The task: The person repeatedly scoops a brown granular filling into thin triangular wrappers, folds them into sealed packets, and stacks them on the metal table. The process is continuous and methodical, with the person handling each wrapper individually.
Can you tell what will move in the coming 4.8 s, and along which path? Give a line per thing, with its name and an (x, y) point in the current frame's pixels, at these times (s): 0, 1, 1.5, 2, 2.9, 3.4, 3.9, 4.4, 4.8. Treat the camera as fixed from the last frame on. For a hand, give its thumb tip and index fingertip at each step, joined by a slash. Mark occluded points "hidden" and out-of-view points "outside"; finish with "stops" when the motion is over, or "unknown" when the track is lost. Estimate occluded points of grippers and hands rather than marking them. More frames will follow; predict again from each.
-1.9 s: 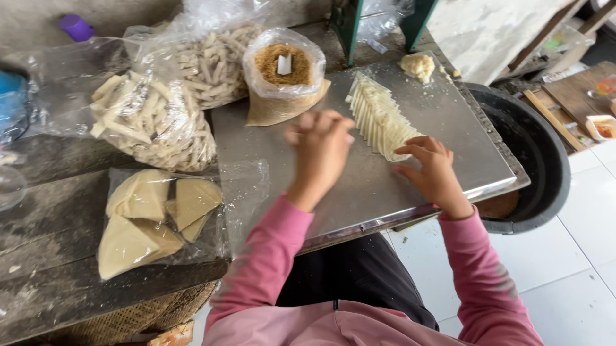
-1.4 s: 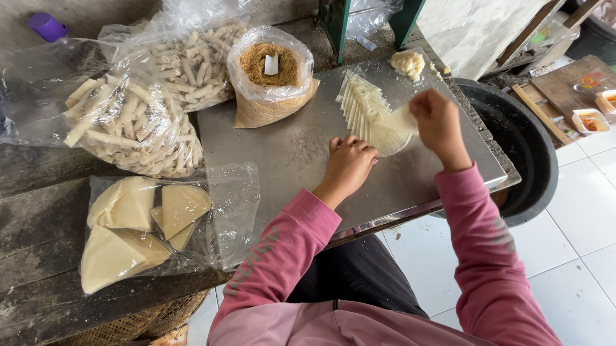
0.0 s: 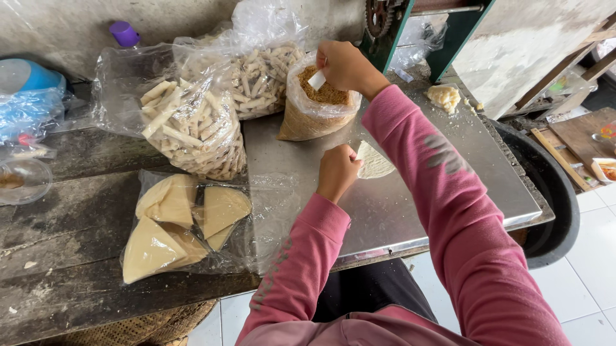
small white plastic scoop: (318, 80) (374, 92) (364, 162) (351, 140) (322, 91) stops
left hand: (362, 161)/(355, 158) (355, 166)/(350, 162) (352, 168)/(347, 163) (354, 169)/(349, 163) (364, 164)/(361, 162) (366, 165)/(363, 163) (367, 166)/(362, 164) (364, 165)/(361, 162) (367, 178)/(362, 166)
right hand: (328, 68)/(323, 65) (379, 84)/(376, 82) (372, 153)/(367, 150) (392, 163)/(380, 157) (388, 138)/(391, 135) (392, 166)/(398, 162) (387, 164)/(391, 162) (382, 171)/(372, 162) (380, 174)/(370, 165)

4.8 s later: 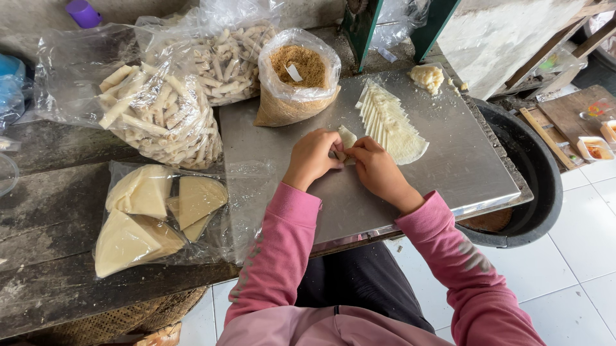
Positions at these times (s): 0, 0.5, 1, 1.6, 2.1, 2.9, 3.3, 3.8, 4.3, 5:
thin triangular pastry wrapper: (346, 144) (345, 142) (343, 144) (346, 144) (345, 139) (344, 136) (345, 135) (346, 137) (344, 140) (172, 45)
left hand: (343, 164)/(338, 152) (341, 149)/(336, 146) (343, 149)/(336, 144) (346, 150)/(338, 149) (340, 143)/(336, 143) (342, 134)/(335, 133) (341, 137)/(337, 137) (343, 143)/(338, 138) (341, 137)/(337, 136) (163, 66)/(152, 72)
right hand: (356, 160)/(345, 151) (349, 157)/(348, 152) (345, 149)/(351, 144) (350, 152)/(355, 149) (349, 144)/(355, 141) (346, 135)/(353, 133) (351, 140)/(354, 136) (351, 141)/(352, 136) (363, 143)/(348, 135) (387, 130)/(370, 108)

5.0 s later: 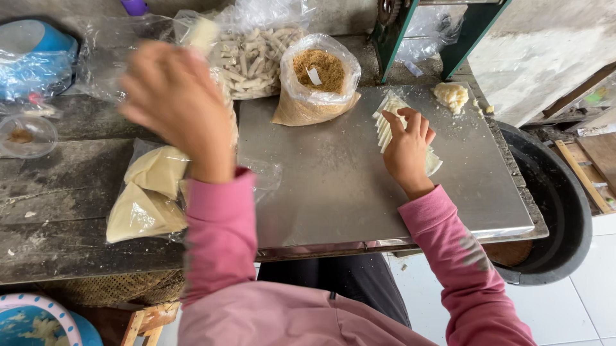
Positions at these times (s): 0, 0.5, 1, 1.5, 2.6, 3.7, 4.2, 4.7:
small white plastic scoop: (314, 76) (314, 76) (314, 76) (314, 76) (316, 67) (348, 100) (345, 163) (340, 131)
thin triangular pastry wrapper: hidden (420, 164) (431, 142) (356, 145) (364, 170) (350, 165) stops
left hand: (191, 54)/(182, 59) (371, 157)/(374, 146) (398, 170)/(401, 167) (345, 123)/(354, 145) (361, 155)/(367, 142) (334, 169)/(335, 136) (332, 168)/(334, 138) (332, 167)/(331, 140)
right hand: (400, 138)/(385, 115) (409, 171)/(412, 156) (444, 125)/(443, 124) (357, 123)/(354, 120) (314, 57)/(313, 52) (352, 90)/(353, 87) (351, 157)/(347, 151) (353, 52)/(352, 50)

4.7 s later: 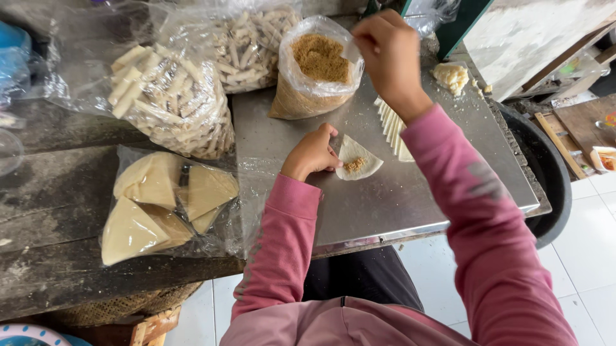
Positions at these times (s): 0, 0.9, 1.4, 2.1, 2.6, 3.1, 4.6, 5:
small white plastic scoop: (344, 125) (331, 60) (360, 154) (309, 67) stops
thin triangular pastry wrapper: (356, 161) (355, 159) (354, 162) (355, 161) (360, 163) (351, 158) (346, 146) (348, 148)
left hand: (339, 164)/(334, 135) (338, 163)/(332, 135) (339, 165)/(335, 137) (344, 159)/(338, 137) (351, 166)/(342, 141) (344, 156)/(340, 140) (348, 161)/(341, 161) (349, 160)/(343, 158)
right hand: (363, 41)/(361, 38) (334, 51)/(333, 45) (366, 148)/(364, 143) (338, 81)/(344, 62) (378, 164)/(382, 161) (357, 174)/(355, 164) (351, 160)/(352, 154) (358, 157)/(356, 152)

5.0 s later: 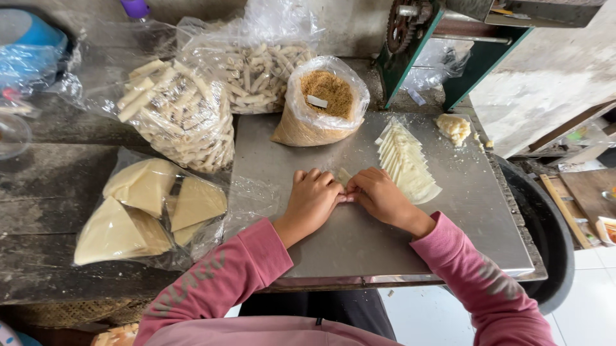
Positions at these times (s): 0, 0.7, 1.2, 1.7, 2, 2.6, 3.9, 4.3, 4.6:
thin triangular pastry wrapper: (344, 185) (340, 186) (346, 188) (345, 181) (346, 181) (344, 171) hidden hidden hidden
left hand: (344, 198)/(338, 195) (342, 195)/(336, 192) (345, 193)/(336, 190) (342, 182)/(336, 181) (339, 183)/(342, 178) (334, 183)/(342, 167) (153, 71)/(125, 54) (393, 205)/(395, 201) (402, 190)/(401, 185)
right hand: (352, 196)/(351, 191) (348, 194)/(350, 190) (352, 189)/(352, 185) (351, 183)/(351, 178) (373, 190)/(348, 177) (374, 186)/(349, 168) (391, 161)/(385, 151) (407, 207)/(408, 191) (412, 183)/(413, 176)

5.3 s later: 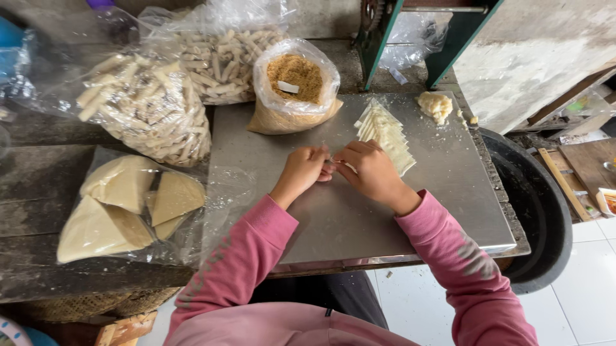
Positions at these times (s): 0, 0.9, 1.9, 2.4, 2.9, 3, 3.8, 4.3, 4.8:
small white plastic scoop: (287, 87) hidden (294, 83) (296, 76) (356, 132) (349, 152) (350, 172) (315, 78) (288, 85)
thin triangular pastry wrapper: (329, 162) (336, 170) (333, 168) (335, 169) stops
left hand: (326, 147)/(330, 160) (320, 170)/(326, 151) (326, 175)/(319, 156) (322, 176)/(319, 157) (318, 180)/(319, 160) (319, 180)/(320, 160) (320, 181)/(319, 161) (326, 168)/(322, 159) (331, 175)/(328, 159)
right hand: (338, 166)/(340, 161) (283, 96)/(281, 85) (290, 73)/(291, 70) (296, 67)/(298, 65) (359, 123)/(359, 122) (351, 145)/(350, 143) (352, 166)/(352, 162) (317, 66)/(321, 65) (358, 167)/(366, 161)

